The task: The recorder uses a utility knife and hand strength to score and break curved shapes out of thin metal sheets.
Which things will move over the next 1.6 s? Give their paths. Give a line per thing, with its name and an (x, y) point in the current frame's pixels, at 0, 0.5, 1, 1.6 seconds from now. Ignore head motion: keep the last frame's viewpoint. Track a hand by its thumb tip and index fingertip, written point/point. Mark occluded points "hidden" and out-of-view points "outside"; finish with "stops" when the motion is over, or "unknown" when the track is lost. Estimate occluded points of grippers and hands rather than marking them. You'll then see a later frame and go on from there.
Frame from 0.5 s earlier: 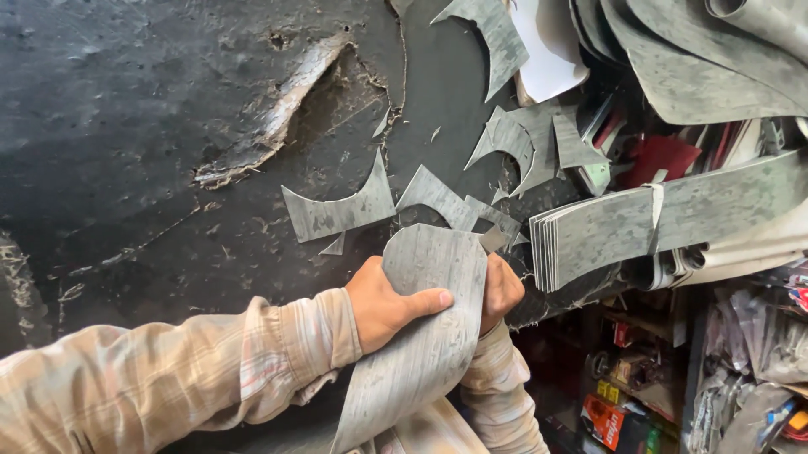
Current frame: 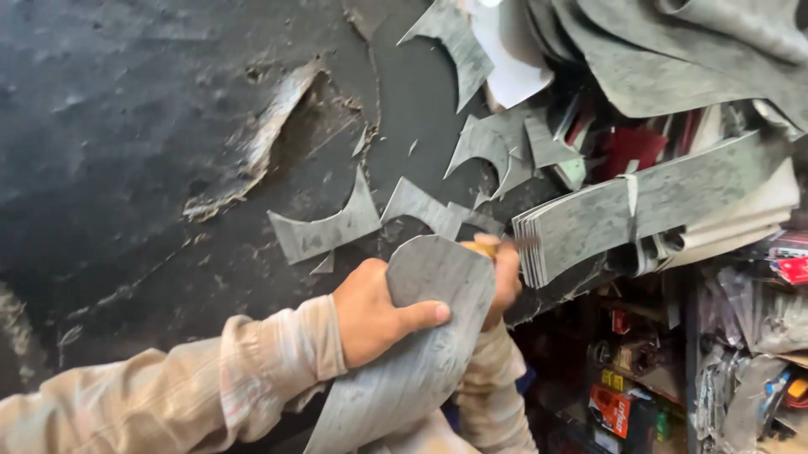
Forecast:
long gray sheet with rounded end: (407, 351) (406, 344) (402, 343) (325, 334)
utility knife: (480, 248) (491, 259) (478, 232) (459, 209)
left hand: (445, 313)/(434, 301) (443, 306)/(431, 302) (441, 303)/(429, 296) (369, 252)/(340, 255)
right hand: (455, 247)/(468, 243) (452, 259)/(478, 256) (454, 246)/(458, 245) (465, 224)/(467, 209)

